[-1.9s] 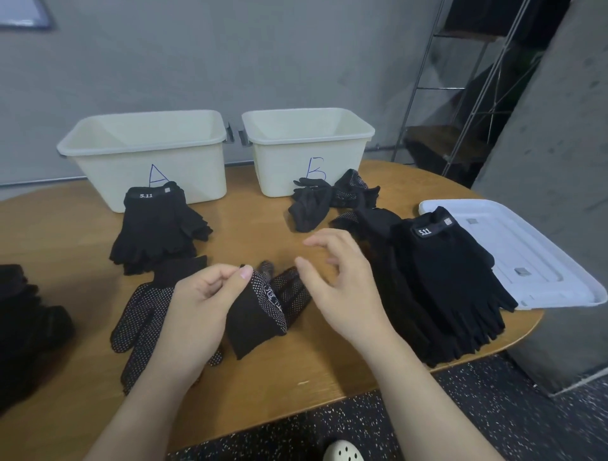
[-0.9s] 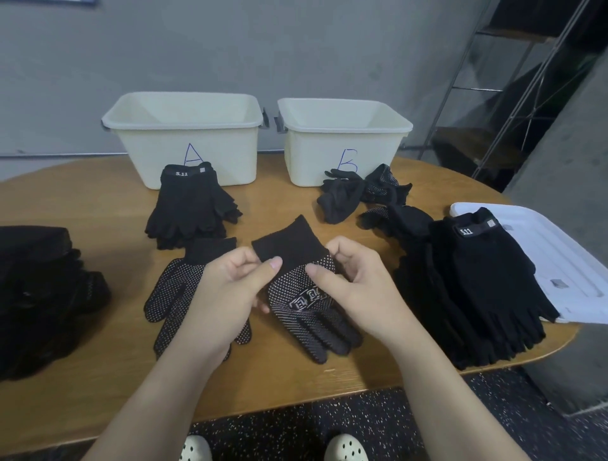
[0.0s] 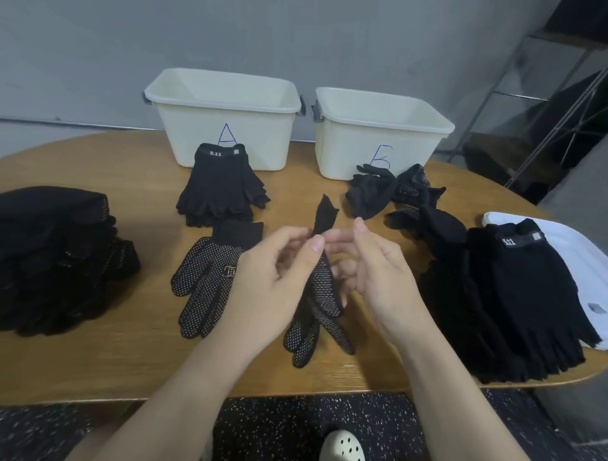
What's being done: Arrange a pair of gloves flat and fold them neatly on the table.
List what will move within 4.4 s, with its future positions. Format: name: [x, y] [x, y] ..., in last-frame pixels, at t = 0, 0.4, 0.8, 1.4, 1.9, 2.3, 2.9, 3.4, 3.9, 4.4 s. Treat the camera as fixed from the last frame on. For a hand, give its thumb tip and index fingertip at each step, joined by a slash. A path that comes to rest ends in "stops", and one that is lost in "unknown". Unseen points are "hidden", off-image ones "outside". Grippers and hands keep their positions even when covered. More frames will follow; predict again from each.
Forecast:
black glove with white grip dots: [319, 285] [288, 279] [250, 291] [227, 281] [226, 278] [227, 279] [239, 284] [220, 284] [241, 278] [232, 274]
left hand: [322, 238]/[320, 235] [278, 237]/[292, 244] [231, 243]/[243, 243] [209, 241]/[211, 237] [202, 233]/[194, 230] [202, 244]/[197, 233] [256, 290]/[242, 231] [242, 352]/[219, 269] [246, 288]/[238, 239] [217, 263]/[213, 233]
right hand: [353, 224]/[319, 242] [319, 231]/[319, 231] [272, 251]/[266, 263] [255, 239]/[254, 253] [262, 236]/[261, 246] [262, 239]/[264, 243] [254, 260]/[243, 230] [248, 266]/[243, 233] [256, 228]/[266, 222] [243, 221]/[243, 206]

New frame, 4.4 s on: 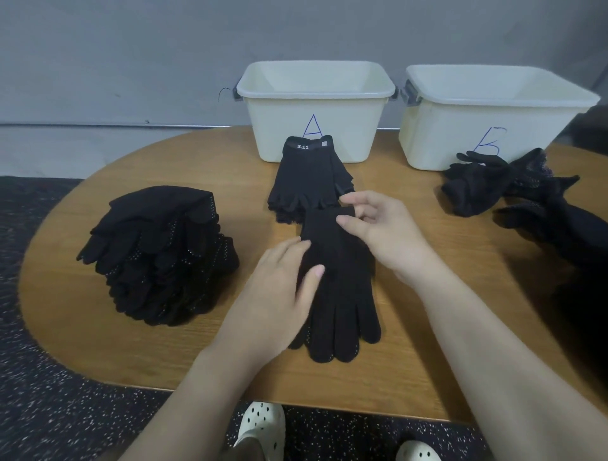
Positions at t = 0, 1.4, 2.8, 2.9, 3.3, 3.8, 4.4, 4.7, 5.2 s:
black glove with white grip dots: [337, 278] [315, 307] [332, 310] [329, 310] [326, 312] [347, 297] [197, 226] [136, 189] [156, 208]
black glove with white grip dots: hidden hidden hidden hidden hidden [345, 310] [183, 243] [121, 201] [138, 216]
left hand: [319, 264]/[311, 232] [271, 263]/[287, 258] [316, 278]/[320, 257] [321, 287]/[322, 261] [323, 295]/[311, 282] [314, 290]/[314, 271] [129, 210]/[146, 201] [69, 162]/[78, 182] [100, 189]/[113, 201]
right hand: [338, 218]/[338, 202] [340, 325]/[324, 316] [349, 273]/[355, 258] [337, 279]/[345, 267] [333, 306]/[342, 279] [363, 282]/[373, 279] [200, 256]/[212, 203] [137, 193]/[161, 167] [150, 198]/[172, 177]

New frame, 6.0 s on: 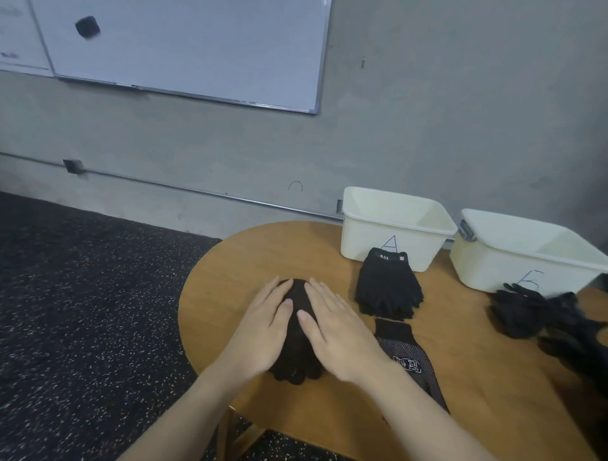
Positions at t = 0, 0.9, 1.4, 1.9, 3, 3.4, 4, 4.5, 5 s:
black fingerless 5.11 glove: [518, 317] [518, 317] [518, 317] [523, 318] [483, 373] [480, 338] [452, 348] [453, 350] [476, 383]
left hand: [287, 297]/[292, 276] [451, 300]/[433, 275] [531, 363]/[504, 332] [522, 322]/[500, 300] [471, 375]/[470, 375] [482, 362]/[477, 330] [439, 336]/[450, 332] [444, 338]/[449, 342] [483, 349]/[481, 340]
right hand: [300, 312]/[305, 282] [492, 343]/[490, 317] [562, 377]/[564, 360] [539, 353]/[546, 339] [488, 370]/[491, 370] [486, 342]/[484, 333] [489, 344]/[504, 326] [469, 369]/[461, 353] [511, 356]/[485, 359]

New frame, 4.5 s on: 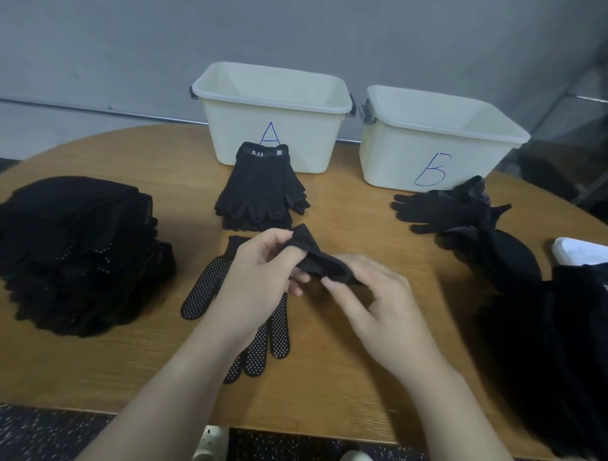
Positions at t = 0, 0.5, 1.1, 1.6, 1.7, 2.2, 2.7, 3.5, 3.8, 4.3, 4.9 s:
black fingerless 5.11 glove: [318, 259] [333, 296] [333, 310] [325, 285] [342, 285] [366, 273] [348, 290] [348, 304] [350, 324] stops
left hand: [302, 246]/[311, 250] [334, 253]/[340, 241] [322, 239]/[330, 256] [318, 230]/[332, 238] [326, 230]/[347, 240] [324, 238]/[323, 228] [329, 259]/[318, 260] [352, 322]/[347, 267] [346, 332]/[346, 267] [372, 270]/[376, 228] [417, 232]/[416, 214]
right hand: [326, 279]/[320, 261] [370, 256]/[343, 265] [363, 257]/[346, 288] [360, 266]/[351, 266] [360, 258]/[348, 260] [395, 243]/[374, 237] [378, 267]/[370, 276] [363, 306]/[349, 269] [367, 321]/[366, 275] [409, 282]/[415, 251] [417, 275]/[431, 248]

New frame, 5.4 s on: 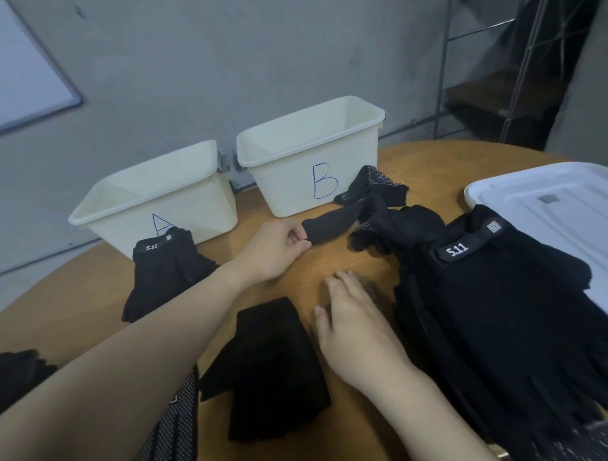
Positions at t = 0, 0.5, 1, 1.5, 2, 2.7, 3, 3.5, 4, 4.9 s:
black full-finger glove: [337, 222] [268, 311] [267, 328] [191, 309] [97, 409] [116, 441] [124, 433] [142, 415] [158, 418] [164, 411]
left hand: [308, 242]/[304, 244] [229, 317]/[225, 318] [254, 404]/[249, 397] [94, 325]/[123, 310] [66, 374]/[104, 356] [87, 376]/[91, 385] [95, 365]/[98, 370] [112, 372]/[115, 357] [119, 375]/[123, 357] [123, 364]/[121, 370]
right hand: [319, 301]/[326, 268] [288, 283]/[305, 286] [286, 281]/[296, 286] [210, 277]/[196, 268] [115, 360]/[103, 350] [122, 380]/[129, 393] [129, 378]/[163, 394] [148, 365]/[166, 379] [168, 356]/[173, 368] [176, 348]/[189, 352]

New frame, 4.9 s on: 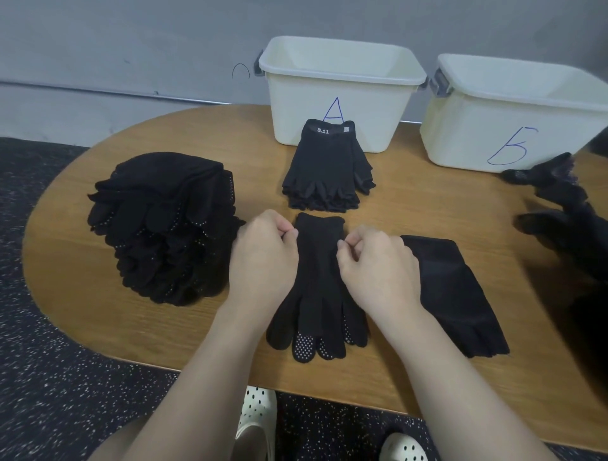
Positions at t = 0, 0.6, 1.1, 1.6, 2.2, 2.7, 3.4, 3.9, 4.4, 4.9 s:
black full-finger glove: [318, 283] [330, 289] [330, 288] [329, 278] [332, 280] [335, 288] [334, 291] [334, 291] [337, 295] [342, 286]
left hand: [290, 226]/[291, 231] [326, 251]/[337, 224] [336, 259]/[332, 217] [320, 246]/[314, 212] [323, 248]/[312, 213] [334, 262]/[308, 227] [324, 258]/[307, 223] [325, 258]/[308, 222] [341, 270]/[300, 219] [358, 300]/[326, 232]
right hand: [343, 236]/[347, 245] [342, 239]/[348, 245] [355, 259]/[351, 254] [349, 335]/[341, 323] [341, 340]/[343, 330] [367, 350]/[372, 346] [348, 358]/[350, 371] [354, 374]/[357, 379] [378, 403]/[363, 386] [383, 358]/[386, 348]

